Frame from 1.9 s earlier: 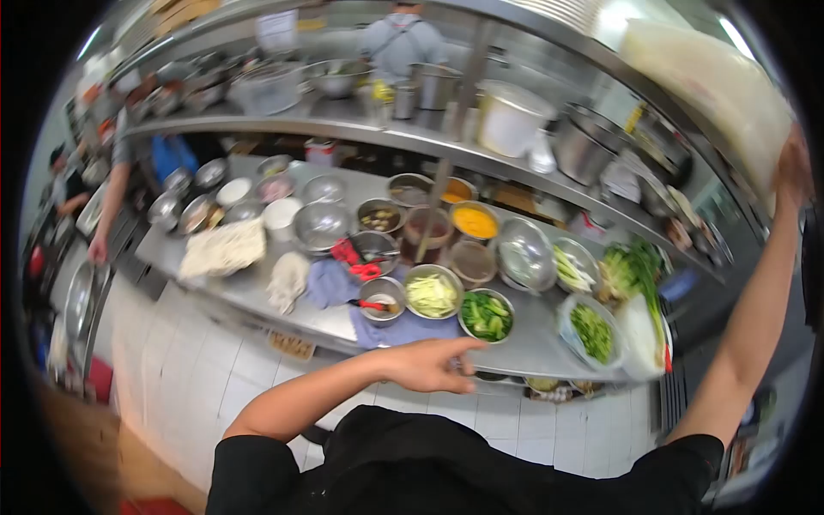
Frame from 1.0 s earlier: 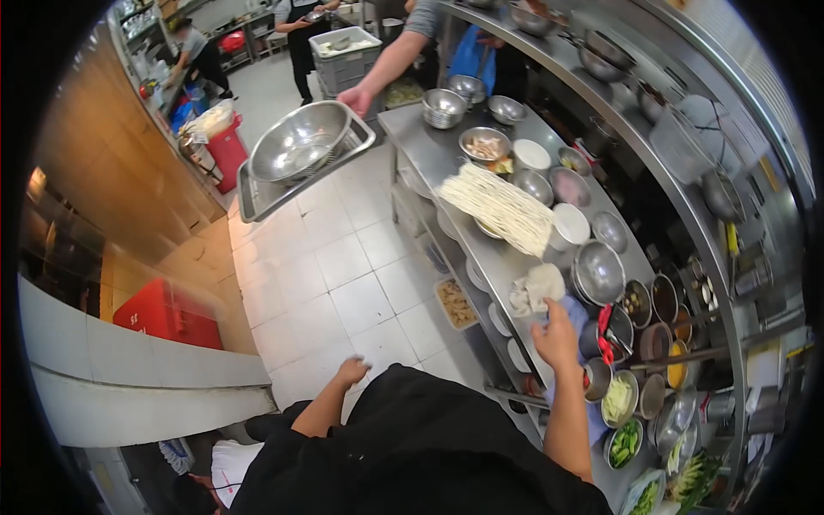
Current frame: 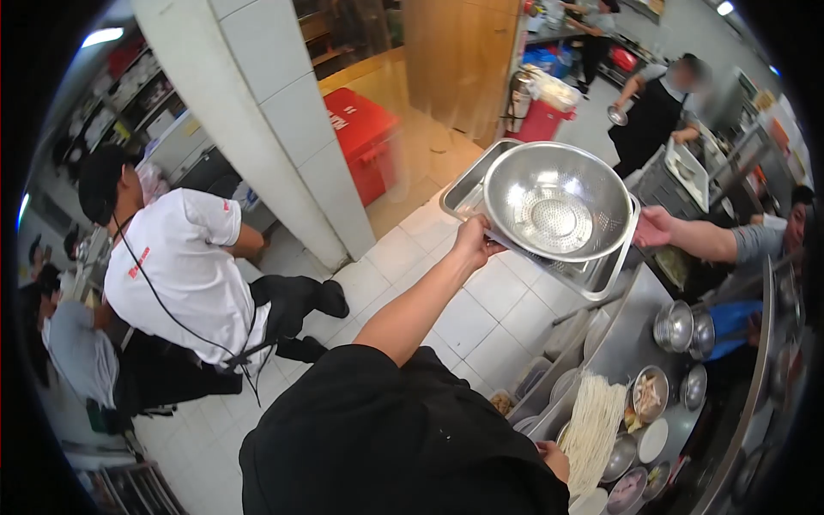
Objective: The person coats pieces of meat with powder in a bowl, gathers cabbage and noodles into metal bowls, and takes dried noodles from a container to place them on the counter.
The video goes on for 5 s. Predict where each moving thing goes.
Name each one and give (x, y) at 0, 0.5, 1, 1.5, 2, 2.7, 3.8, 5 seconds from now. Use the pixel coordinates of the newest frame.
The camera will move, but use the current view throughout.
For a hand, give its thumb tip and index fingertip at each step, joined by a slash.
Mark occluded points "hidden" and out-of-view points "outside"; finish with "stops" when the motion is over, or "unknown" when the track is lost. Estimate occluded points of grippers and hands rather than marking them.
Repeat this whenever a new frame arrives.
rectangular steel tray: (541, 238) (373, 223) (305, 223) (280, 242) (257, 211) hidden hidden hidden
round steel colander: (558, 201) (377, 188) (303, 193) (273, 211) (234, 188) hidden hidden hidden
small empty steel bowl: (693, 386) (693, 386) (693, 386) (693, 386) (693, 386) (693, 386) (731, 363) (706, 339)
left hand: (487, 217)/(496, 215) (333, 232)/(339, 226) (282, 248)/(285, 243) (261, 267)/(263, 264) (237, 252)/(251, 245) (479, 299)/(481, 295) (472, 293)/(470, 287) (513, 327)/(514, 330)
right hand: (530, 443)/(537, 445) (529, 394)/(538, 387) (509, 374)/(521, 364) (503, 360)/(512, 348) (520, 385)/(530, 384) (554, 439)/(562, 437) (717, 362)/(720, 374) (521, 497)/(520, 507)

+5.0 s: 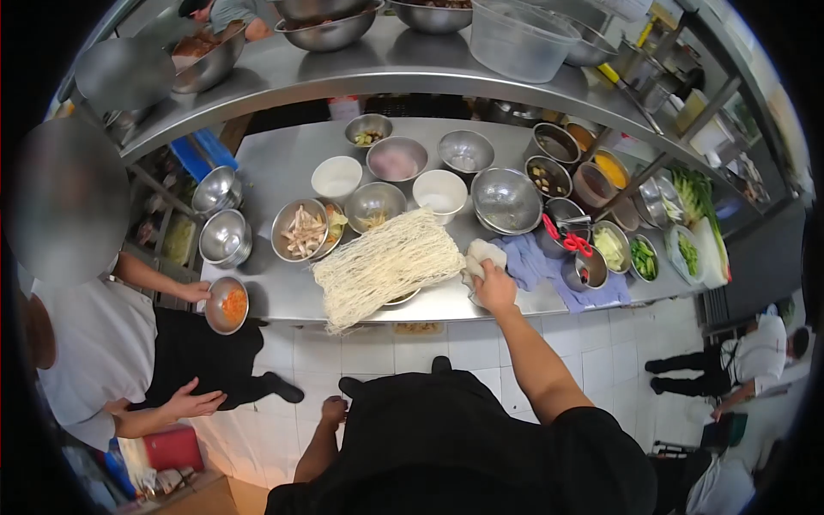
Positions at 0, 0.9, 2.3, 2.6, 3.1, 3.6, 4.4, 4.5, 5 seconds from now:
left hand: (346, 398)/(346, 392) (380, 392)/(373, 389) (208, 112)/(191, 99) (211, 109)/(194, 99) (206, 122)/(192, 101) (209, 127)/(191, 100) (212, 117)/(192, 98) stops
right hand: (476, 275)/(485, 264) (477, 275)/(483, 250) (469, 282)/(485, 254) (449, 368)/(463, 347) (433, 472)/(439, 465) (429, 425)/(436, 415) (496, 298)/(498, 319) stops

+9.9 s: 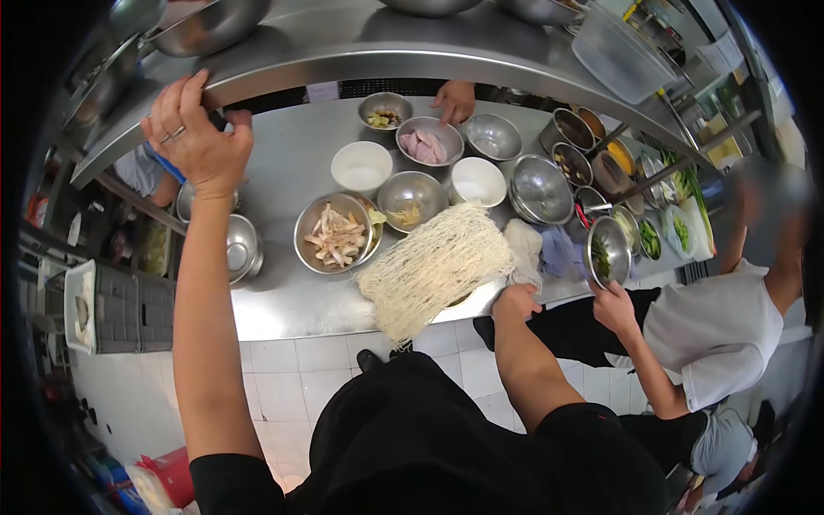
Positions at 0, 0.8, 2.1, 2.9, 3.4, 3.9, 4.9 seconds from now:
left hand: (231, 105)/(207, 66) (237, 99)/(210, 64) (256, 290)/(261, 285) (297, 451)/(292, 451) (389, 368)/(387, 362) (463, 265)/(459, 280) (301, 385)/(295, 392)
right hand: (534, 286)/(532, 305) (523, 292)/(531, 293) (446, 339)/(441, 343) (506, 258)/(497, 262) (497, 313)/(493, 311) (493, 370)/(484, 379) (438, 185)/(443, 178)

